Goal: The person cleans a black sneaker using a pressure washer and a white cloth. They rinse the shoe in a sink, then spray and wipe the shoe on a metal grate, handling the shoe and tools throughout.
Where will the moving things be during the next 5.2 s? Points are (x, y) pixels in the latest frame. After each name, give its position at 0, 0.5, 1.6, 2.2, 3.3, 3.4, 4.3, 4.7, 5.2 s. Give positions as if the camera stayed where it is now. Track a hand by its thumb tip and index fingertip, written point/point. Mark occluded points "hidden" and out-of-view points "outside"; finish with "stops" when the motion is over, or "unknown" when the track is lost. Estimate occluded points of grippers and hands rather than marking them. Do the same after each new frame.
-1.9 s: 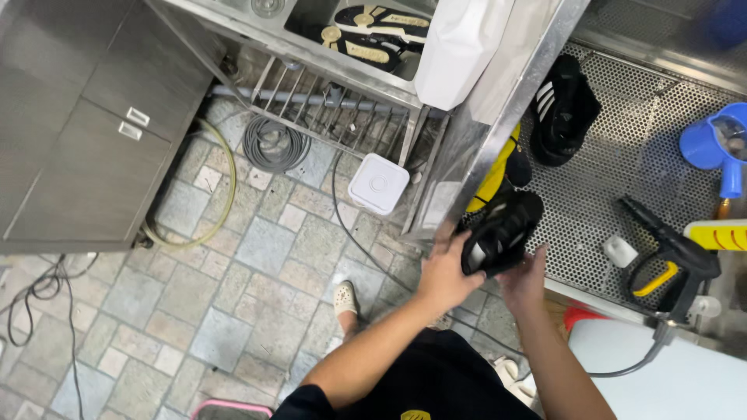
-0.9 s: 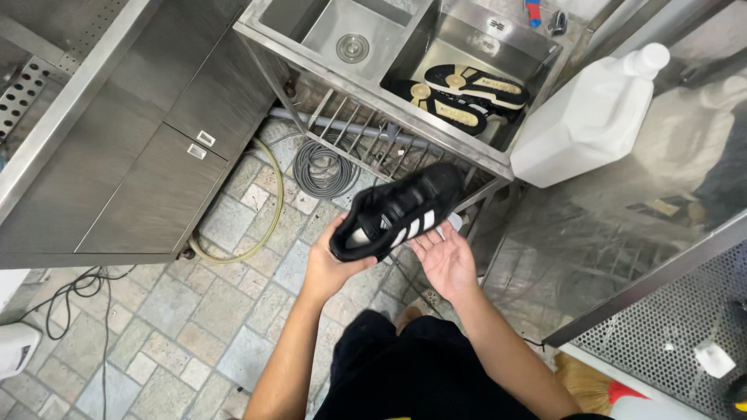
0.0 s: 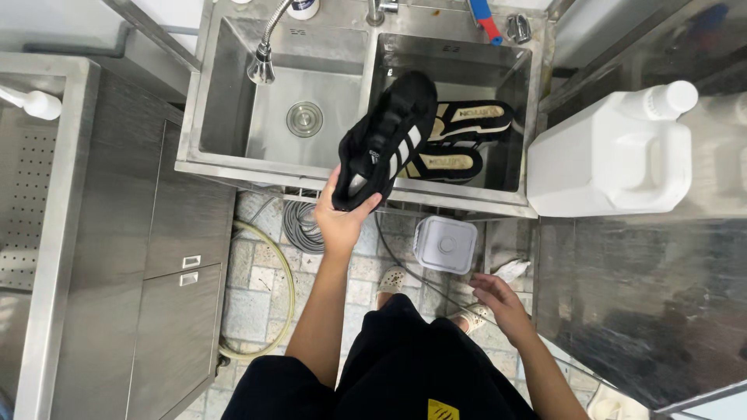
black sneaker with white stripes: (385, 140) (373, 150) (435, 85) (430, 80) stops
black sneaker with white stripes: outside outside outside outside outside outside (725, 204) (746, 212) (688, 226)
left hand: (377, 196)/(343, 167) (377, 194)/(340, 172) (403, 78)/(403, 86) (437, 148)/(437, 145) outside outside (733, 252)/(724, 237) outside (712, 301)/(691, 277)
right hand: (480, 293)/(477, 278) (429, 260)/(427, 243) (497, 360)/(497, 354) (499, 363)/(498, 358) outside/(746, 406) outside outside outside (740, 328)/outside

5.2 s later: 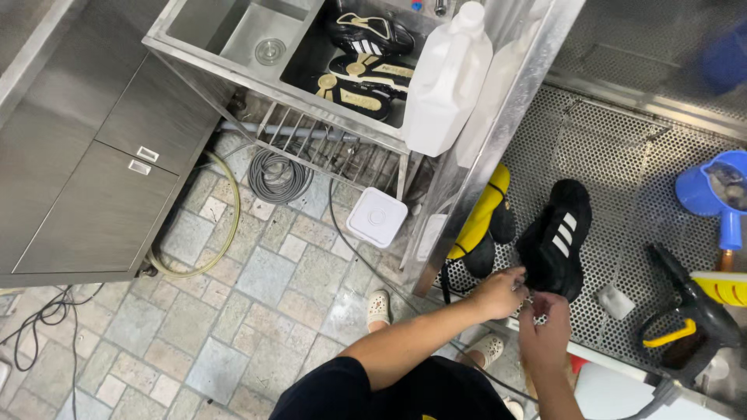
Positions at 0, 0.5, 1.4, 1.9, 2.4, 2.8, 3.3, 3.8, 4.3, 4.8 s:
black sneaker with white stripes: (370, 35) (370, 35) (370, 35) (351, 29) (345, 12) (347, 49) (351, 58) outside outside outside
left hand: (526, 289)/(522, 268) (446, 325)/(444, 309) (278, 27)/(287, 38) (319, 4)/(322, 30) (312, 4)/(301, 14) (339, 50)/(322, 36) (341, 57)/(326, 56) (327, 12)/outside outside outside
right hand: (526, 305)/(540, 295) (449, 288)/(453, 281) (308, 192)/(307, 183) (321, 214)/(329, 209) (317, 198)/(326, 194) (316, 219)/(327, 215) (319, 220)/(328, 218) (316, 209)/(325, 207) (317, 201)/(324, 197) (319, 207)/(328, 201)

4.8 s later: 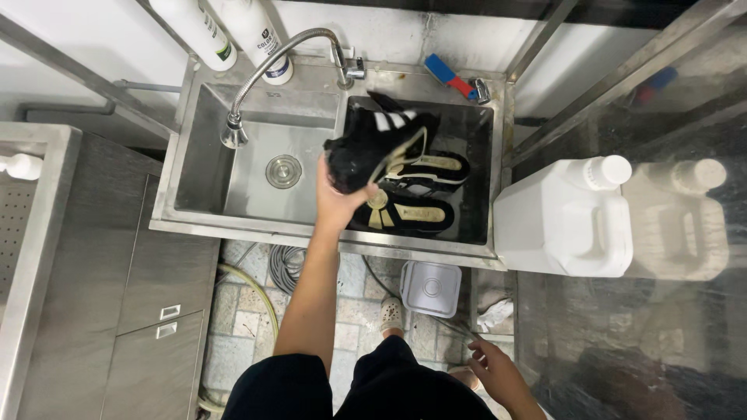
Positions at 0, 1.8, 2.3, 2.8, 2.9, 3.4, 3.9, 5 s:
black sneaker with white stripes: (379, 142) outside outside outside outside hidden hidden hidden
left hand: (372, 186)/(346, 152) outside unknown
right hand: (470, 363)/(470, 348) (482, 373)/(485, 361) (487, 374)/(489, 366) (483, 374)/(483, 362) (485, 380)/(483, 366) outside/(535, 409) outside outside

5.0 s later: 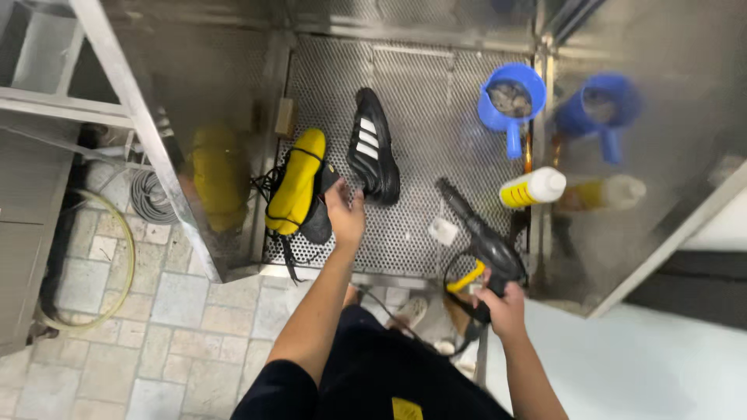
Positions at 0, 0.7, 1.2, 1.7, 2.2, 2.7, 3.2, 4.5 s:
black sneaker with white stripes: (372, 148) (386, 143) (385, 141) (387, 140) (390, 116) (399, 120) stops
black pressure washer gun with yellow trigger: (488, 245) (451, 251) (424, 247) (427, 250) (434, 247) stops
left hand: (364, 196)/(345, 184) (389, 172)/(391, 169) (392, 168)/(394, 164) (392, 167)/(394, 164) (397, 169)/(390, 143) (415, 162)/(408, 155) stops
right hand: (478, 289)/(482, 277) (463, 296)/(456, 293) (428, 286)/(428, 291) (428, 282)/(430, 287) (432, 291)/(433, 286) (430, 288)/(430, 290) (425, 284)/(429, 296) (420, 280)/(426, 284)

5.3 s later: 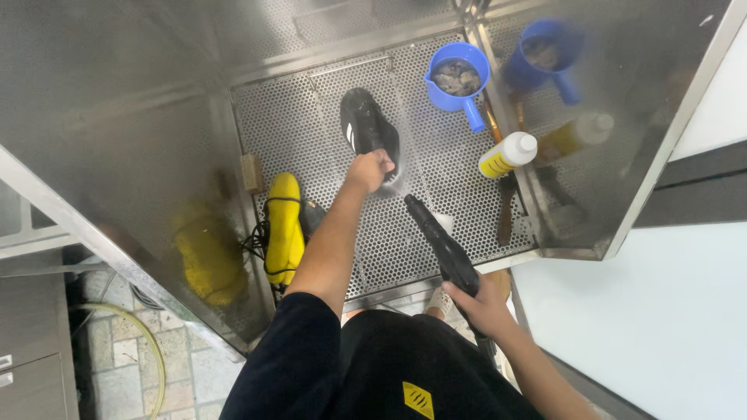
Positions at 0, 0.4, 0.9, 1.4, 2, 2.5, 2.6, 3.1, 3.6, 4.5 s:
black sneaker with white stripes: (369, 133) (368, 134) (376, 192) (375, 187) (382, 181) (388, 192) (397, 189) (392, 180) (383, 189) (389, 185)
black pressure washer gun with yellow trigger: (453, 257) (456, 257) (472, 267) (471, 274) (476, 268) (476, 263) (472, 258) (449, 234) (449, 223) (447, 208)
left hand: (391, 164)/(388, 163) (392, 167)/(386, 167) (361, 225)/(357, 213) (369, 218)/(355, 206) (388, 166)/(407, 149) (369, 175)/(359, 132) (378, 170)/(349, 135) (373, 137)/(370, 141) (344, 136)/(357, 137) (329, 137)/(366, 134)
right hand: (445, 285)/(450, 279) (448, 290)/(453, 283) (467, 300)/(466, 294) (464, 305)/(468, 301) (469, 300)/(471, 297) (470, 295)/(473, 289) (466, 289)/(468, 284) (445, 266)/(451, 265) (449, 251)/(458, 260) (447, 236)/(455, 246)

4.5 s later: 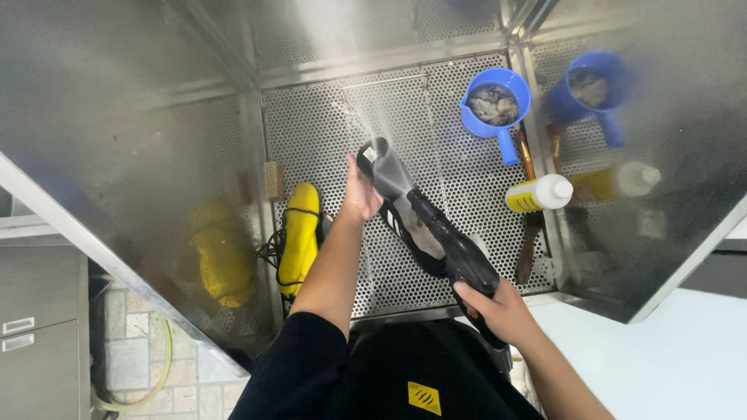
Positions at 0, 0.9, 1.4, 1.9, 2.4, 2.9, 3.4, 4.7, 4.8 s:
black sneaker with white stripes: (404, 210) (404, 209) (400, 202) (404, 204) (406, 203) (407, 206) (406, 218) (386, 146) (388, 146)
left hand: (346, 154)/(386, 151) (354, 154)/(385, 154) (381, 160)/(381, 151) (344, 154)/(386, 148) (349, 150)/(390, 144) (356, 157)/(387, 153) (416, 220)/(409, 198) (382, 137)/(382, 129) (377, 133)/(382, 130)
right hand: (460, 287)/(467, 297) (457, 286)/(462, 293) (462, 294)/(466, 295) (465, 285)/(475, 300) (449, 279)/(457, 292) (460, 278)/(462, 281) stops

